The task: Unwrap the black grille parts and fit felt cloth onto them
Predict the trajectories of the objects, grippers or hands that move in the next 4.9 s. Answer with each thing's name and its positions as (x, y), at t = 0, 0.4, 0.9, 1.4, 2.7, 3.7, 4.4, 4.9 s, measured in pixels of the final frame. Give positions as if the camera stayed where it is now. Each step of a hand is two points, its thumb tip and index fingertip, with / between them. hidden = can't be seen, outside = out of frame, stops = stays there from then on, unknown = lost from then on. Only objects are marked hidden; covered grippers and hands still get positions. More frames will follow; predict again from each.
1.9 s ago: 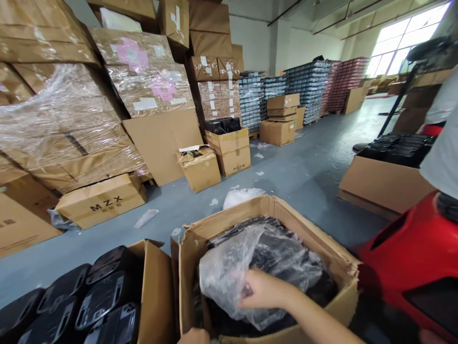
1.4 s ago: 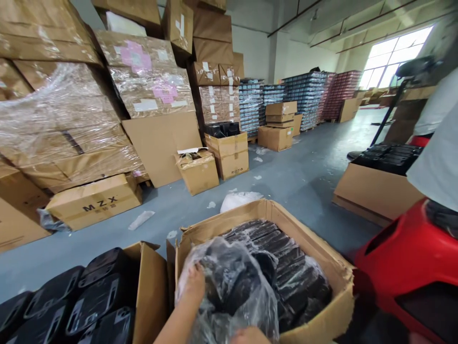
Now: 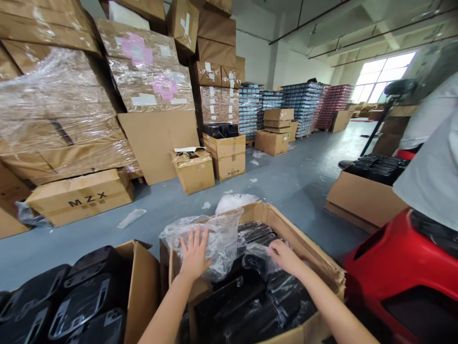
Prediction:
bundle of clear plastic bags: (205, 246) (207, 255) (207, 261) (209, 259) (197, 253) (191, 258) stops
clear plastic sleeve: (260, 258) (242, 224) (215, 238) hidden hidden hidden hidden hidden
black grille part: hidden hidden hidden hidden (239, 287) (229, 282) (220, 309) (226, 303)
left hand: (207, 257)/(206, 229) (220, 295)/(221, 268) (190, 276)/(188, 266) (203, 287)/(202, 272) (187, 264)/(185, 254) (186, 267)/(171, 256) (185, 268)/(169, 256) (185, 272)/(171, 259)
right hand: (269, 248)/(269, 256) (255, 221)/(246, 227) (241, 235)/(239, 231) (263, 243)/(263, 249) (244, 294)/(236, 284) (252, 263)/(240, 262) (226, 308)/(220, 303) (248, 290)/(239, 292)

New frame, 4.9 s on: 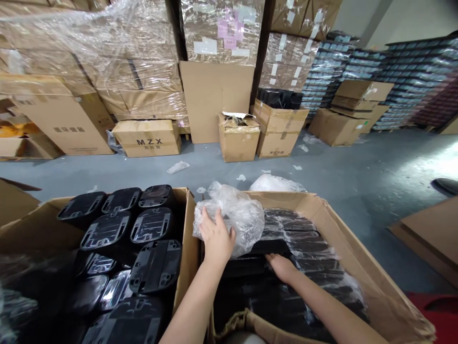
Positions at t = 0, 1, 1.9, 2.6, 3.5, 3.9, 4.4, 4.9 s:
bundle of clear plastic bags: (233, 220) (236, 222) (236, 227) (253, 227) stops
black grille part: hidden hidden (288, 230) (272, 250) (281, 255) (272, 251) (286, 257) (261, 297)
clear plastic sleeve: hidden hidden (288, 232) (273, 255) (279, 257) (266, 246) (235, 231) (237, 240)
left hand: (229, 228)/(218, 211) (231, 231)/(224, 215) (226, 234)/(217, 216) (239, 224)/(240, 236) (248, 235)/(248, 244) (247, 227)/(245, 238) (206, 212)/(211, 222) (213, 214)/(219, 221)
right hand: (275, 264)/(264, 261) (278, 255)/(272, 257) (315, 231)/(308, 228) (293, 249)/(289, 244) (303, 248)/(293, 245) (294, 251)/(292, 252) (303, 252)/(299, 252) (277, 292)/(261, 294)

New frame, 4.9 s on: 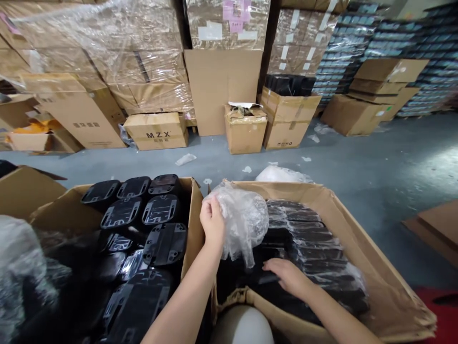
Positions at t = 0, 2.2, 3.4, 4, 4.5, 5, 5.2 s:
bundle of clear plastic bags: (242, 218) (256, 211) (251, 225) (251, 225) (251, 225) (251, 221) (249, 225)
black grille part: hidden hidden (280, 235) (270, 227) (298, 244) (275, 246) hidden
clear plastic sleeve: hidden hidden (280, 239) (261, 223) (230, 212) (241, 218) hidden
left hand: (214, 200)/(220, 207) (238, 208)/(232, 191) (250, 217)/(247, 227) (235, 205)/(237, 215) (203, 199)/(207, 199) (232, 203)/(234, 204) (250, 212)/(252, 217)
right hand: (274, 274)/(260, 274) (274, 240)/(274, 239) (311, 240)/(314, 241) (291, 232)/(288, 235) (322, 247)/(316, 243) (292, 245)/(280, 236) (292, 222)/(285, 214)

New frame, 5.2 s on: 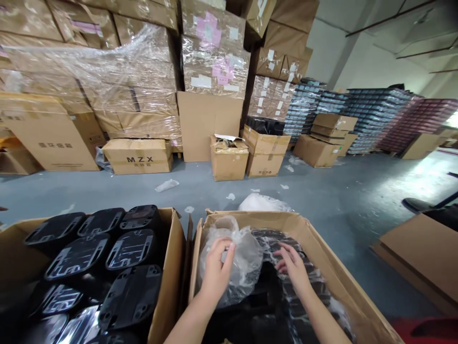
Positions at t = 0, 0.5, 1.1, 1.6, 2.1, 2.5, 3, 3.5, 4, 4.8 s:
bundle of clear plastic bags: (233, 265) (225, 257) (234, 267) (222, 244) (225, 248) (221, 249) stops
clear plastic sleeve: (276, 253) (277, 233) (225, 241) hidden hidden hidden hidden hidden hidden hidden
black grille part: hidden hidden hidden hidden hidden (291, 295) (258, 286) (250, 289) hidden hidden
left hand: (235, 248)/(237, 253) (253, 275)/(255, 279) (223, 286)/(226, 263) (217, 244)/(202, 224) (219, 245)/(206, 224) (219, 247)/(206, 226) (216, 242)/(202, 222) (216, 245)/(203, 224) (215, 246)/(202, 225) (218, 246)/(207, 225)
right hand: (277, 256)/(271, 247) (268, 235)/(260, 238) (236, 251)/(230, 241) (249, 319)/(239, 303) (242, 329)/(233, 323) (321, 293)/(301, 288) (289, 282)/(274, 279) (286, 289)/(268, 277) (243, 321)/(236, 304) (268, 319)/(261, 311)

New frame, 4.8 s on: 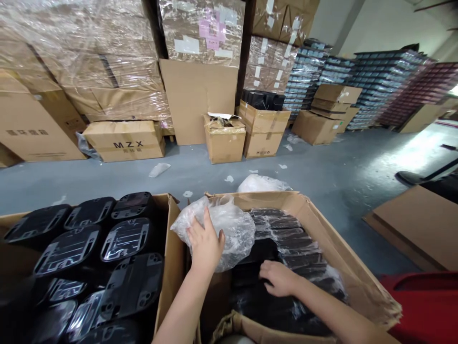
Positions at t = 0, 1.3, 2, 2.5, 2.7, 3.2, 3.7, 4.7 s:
bundle of clear plastic bags: (220, 232) (224, 236) (233, 250) (233, 250) (233, 250) (233, 250) (236, 251) (229, 259)
black grille part: hidden (278, 243) (260, 243) (286, 255) (276, 285) (262, 284) hidden hidden
clear plastic sleeve: hidden (272, 245) (255, 242) (219, 233) (211, 202) (215, 204) (236, 233) hidden
left hand: (218, 230)/(205, 210) (240, 243)/(233, 229) (229, 228)/(229, 238) (192, 218)/(194, 223) (196, 219)/(192, 214) (201, 220)/(195, 210) (223, 239)/(232, 238) (216, 245)/(228, 240)
right hand: (269, 289)/(262, 282) (310, 242)/(307, 235) (284, 249)/(282, 255) (304, 265)/(294, 260) (299, 283)/(284, 276) (288, 281)/(280, 280) (258, 269)/(251, 265) (223, 235)/(221, 229)

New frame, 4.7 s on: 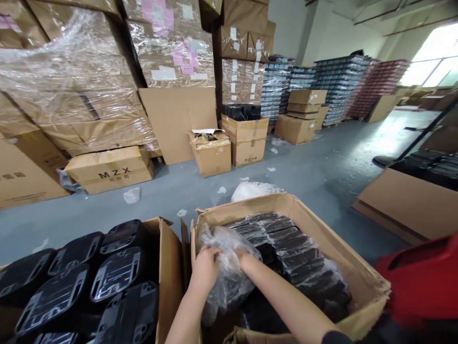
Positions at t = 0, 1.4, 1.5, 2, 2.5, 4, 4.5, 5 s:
bundle of clear plastic bags: (225, 272) (216, 251) (216, 251) (218, 245) (226, 251) (236, 247) stops
black grille part: hidden hidden hidden (276, 240) (302, 240) hidden hidden hidden
left hand: (212, 260)/(224, 253) (203, 241)/(189, 227) (204, 241)/(191, 228) (204, 248)/(189, 229) (241, 242)/(225, 223) (254, 266)/(253, 259) (245, 276)/(248, 265) (250, 270)/(255, 255)
right hand: (220, 248)/(217, 243) (270, 266)/(256, 258) (270, 263)/(258, 258) (291, 246)/(278, 233) (311, 245)/(305, 233) unknown

